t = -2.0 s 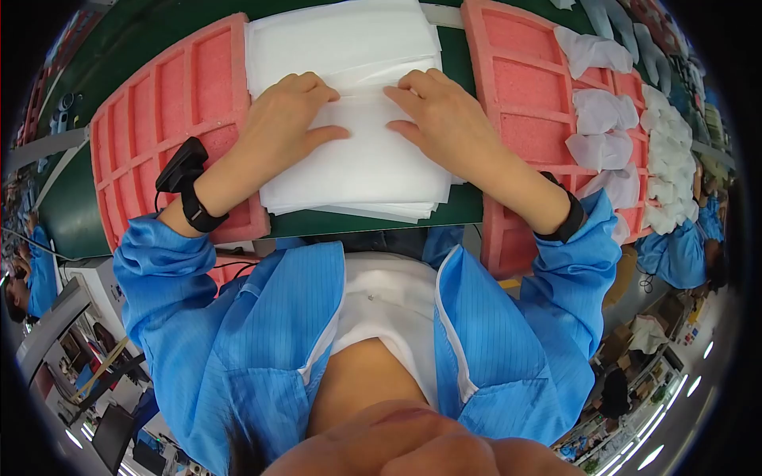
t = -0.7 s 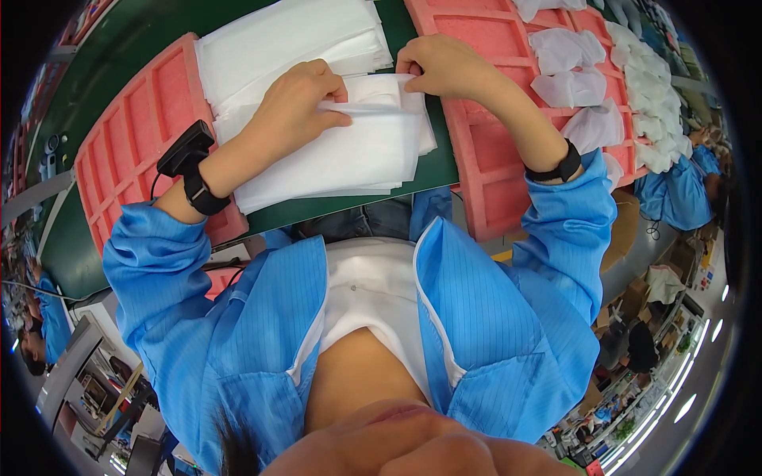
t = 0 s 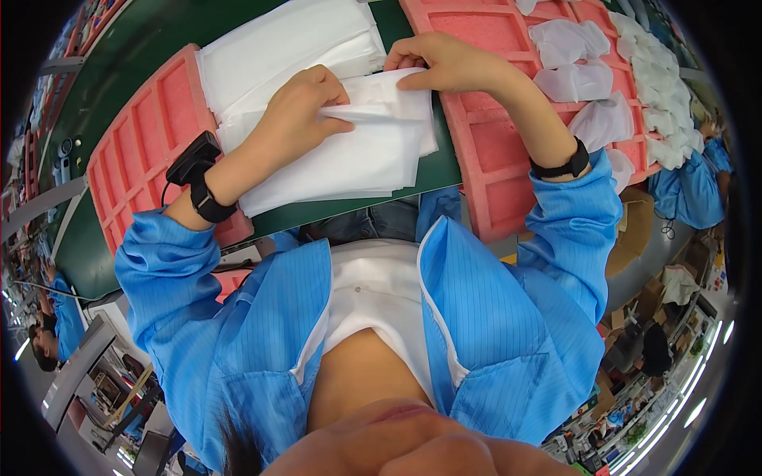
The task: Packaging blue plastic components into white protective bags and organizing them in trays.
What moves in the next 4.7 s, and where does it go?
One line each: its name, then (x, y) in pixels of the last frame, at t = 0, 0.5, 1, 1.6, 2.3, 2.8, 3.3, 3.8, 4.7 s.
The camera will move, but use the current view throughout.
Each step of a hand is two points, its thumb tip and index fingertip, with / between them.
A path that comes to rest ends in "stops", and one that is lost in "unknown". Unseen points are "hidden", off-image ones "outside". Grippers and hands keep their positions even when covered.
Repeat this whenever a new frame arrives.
stack of white protective bags: (336, 148) (334, 148) (347, 143) (348, 169) (332, 152) (330, 158) (325, 167) (329, 166) (296, 48)
left hand: (343, 126)/(337, 105) (341, 125)/(343, 104) (370, 109)/(364, 85) (285, 166)/(280, 144) (294, 151)/(289, 106) (295, 156)/(294, 118) (294, 156)/(291, 133) (294, 154)/(286, 129) (261, 51)/(255, 24)
right hand: (405, 85)/(395, 71) (400, 91)/(380, 80) (383, 106)/(370, 71) (407, 147)/(384, 112) (382, 132)/(387, 93) (386, 143)/(378, 104) (374, 140)/(363, 122) (371, 150)/(359, 121) (309, 20)/outside

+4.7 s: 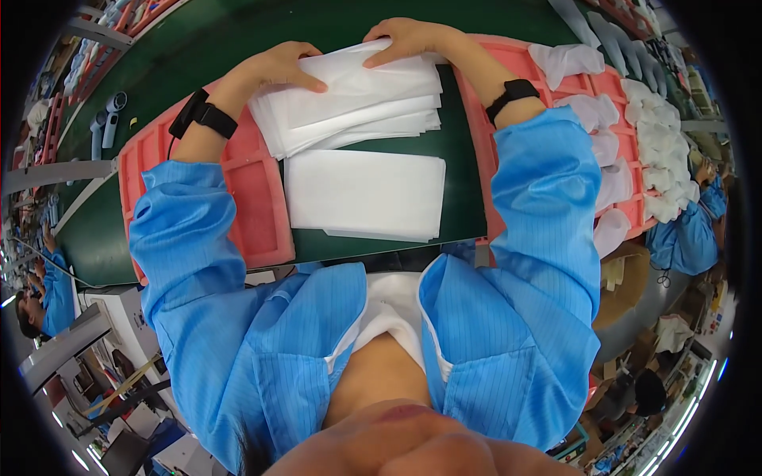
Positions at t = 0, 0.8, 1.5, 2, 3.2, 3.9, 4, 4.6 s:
stack of white protective bags: (351, 93) (354, 105) (350, 105) (358, 99) (357, 108) stops
light blue handheld fan: (113, 118) (113, 118) (113, 118) (113, 118) (136, 96) outside outside hidden
left hand: (323, 90)/(316, 61) (357, 161)/(372, 112) (354, 116)/(346, 76) (316, 124)/(304, 79) (153, 105)/(131, 113) (354, 27)/outside (359, 29)/outside (407, 96)/(400, 76)
right hand: (370, 70)/(365, 48) (400, 241)/(381, 221) (410, 146)/(402, 121) (375, 59)/(373, 40) (390, 65)/(381, 47) outside (382, 7)/outside outside

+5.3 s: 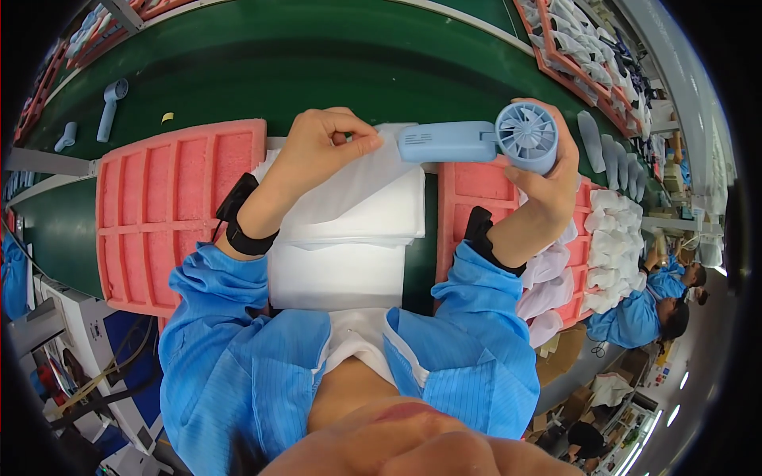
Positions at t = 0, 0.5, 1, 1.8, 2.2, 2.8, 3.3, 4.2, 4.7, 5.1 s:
light blue handheld fan: (491, 139) (377, 108) (378, 118) (357, 110) (362, 98) (419, 58) (491, 96) stops
light blue handheld fan: (111, 108) (111, 108) (111, 108) (111, 108) (111, 108) (111, 108) (154, 89) (466, 97) (507, 137) (375, 123)
white protective bag: (351, 176) (353, 88) (370, 106) (373, 98) (362, 95) (422, 60) (492, 98) stops
white protective bag: hidden hidden hidden hidden hidden hidden hidden hidden (351, 164) (342, 84)
left hand: (376, 144)/(373, 140) (342, 103)/(353, 91) (371, 140)/(385, 115) (364, 140)/(347, 69) (365, 122)/(341, 85) (248, 33)/(221, 37) (173, 97)/(160, 101) (395, 178)/(385, 167) (376, 140)/(373, 141) (332, 99)/(348, 100)
right hand: (510, 168)/(514, 104) (387, 140)/(381, 79) (379, 136)/(385, 68) (373, 158)/(372, 109) (388, 126)/(393, 100) (422, 99)/(428, 80) (403, 94)/(417, 65) (425, 100)/(469, 54) (506, 153)/(536, 93) (380, 144)/(376, 86)

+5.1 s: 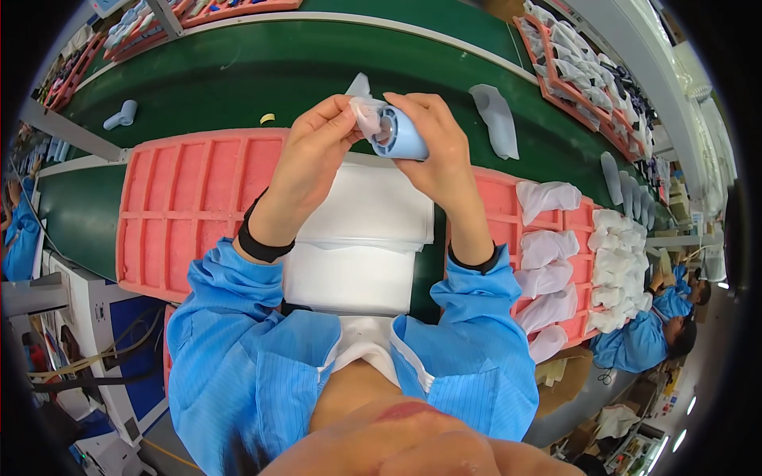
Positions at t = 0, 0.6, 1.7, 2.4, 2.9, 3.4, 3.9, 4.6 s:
light blue handheld fan: (391, 129) (393, 121) (401, 106) (518, 130) stops
light blue handheld fan: (121, 115) (121, 115) (121, 115) (121, 115) (137, 110) (270, 78) (449, 103) (521, 145)
white protective bag: (363, 105) (381, 107) (405, 105) (517, 131) stops
left hand: (357, 108)/(369, 110) (388, 145)/(396, 99) (346, 94)/(338, 87) (202, 77)/(178, 73) (166, 102)/(143, 104) (290, 94)/(275, 72) (410, 178)/(403, 145) (403, 170)/(397, 168)
right hand: (394, 152)/(392, 100) (388, 155)/(414, 88) (417, 143)/(419, 122) (446, 119)/(446, 99) (430, 130)/(428, 108) (390, 130)/(386, 109) (416, 117)/(435, 84) (519, 161)/(516, 108)

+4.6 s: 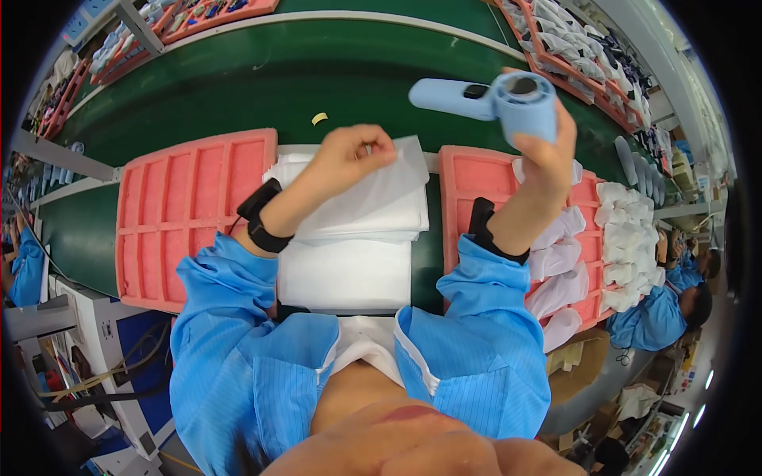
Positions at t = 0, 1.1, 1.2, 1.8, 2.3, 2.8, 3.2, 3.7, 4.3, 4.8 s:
light blue handheld fan: (492, 104) (334, 119) (346, 113) (253, 129) (271, 100) (288, 131) (435, 96) (467, 111) stops
white protective bag: (369, 184) (280, 114) (300, 112) (227, 156) (246, 110) (285, 135) (429, 102) (466, 112) stops
left hand: (384, 157)/(379, 156) (358, 135)/(363, 126) (362, 135)/(368, 125) (346, 124)/(327, 64) (335, 103)/(306, 67) (303, 85)/(291, 81) (342, 111)/(339, 105) (359, 174)/(348, 165) (360, 197)/(344, 186) (371, 193)/(359, 186)
right hand: (499, 128)/(490, 75) (361, 138)/(361, 68) (365, 126)/(371, 62) (354, 143)/(365, 78) (370, 113)/(379, 89) (351, 138)/(364, 124) (428, 102)/(436, 81) (378, 130)/(377, 113) (372, 158)/(371, 138) (366, 132)/(359, 100)

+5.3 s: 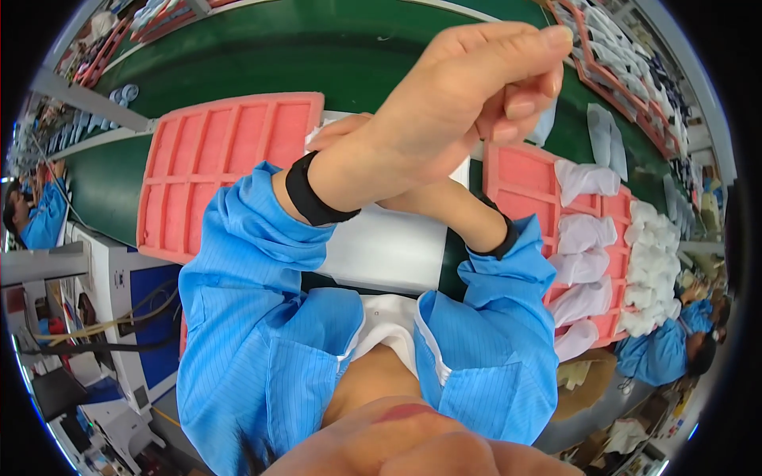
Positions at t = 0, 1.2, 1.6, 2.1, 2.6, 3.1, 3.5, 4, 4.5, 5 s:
left hand: (548, 42)/(556, 99) (409, 184)/(393, 170) (409, 177)/(393, 163) (406, 179)/(396, 168) (510, 222)/(521, 218) (516, 215)/(521, 206) (521, 205)/(515, 197) (521, 198)/(514, 193) (517, 215)/(516, 205) (516, 217)/(525, 210)
right hand: (348, 187)/(328, 154) (452, 68)/(447, 61) (457, 63)/(451, 54) (443, 73)/(439, 66) (446, 69)/(442, 61) (427, 80)/(423, 78) (415, 90)/(412, 91) (408, 97)/(406, 99) (432, 94)/(436, 97) (417, 101)/(419, 103)

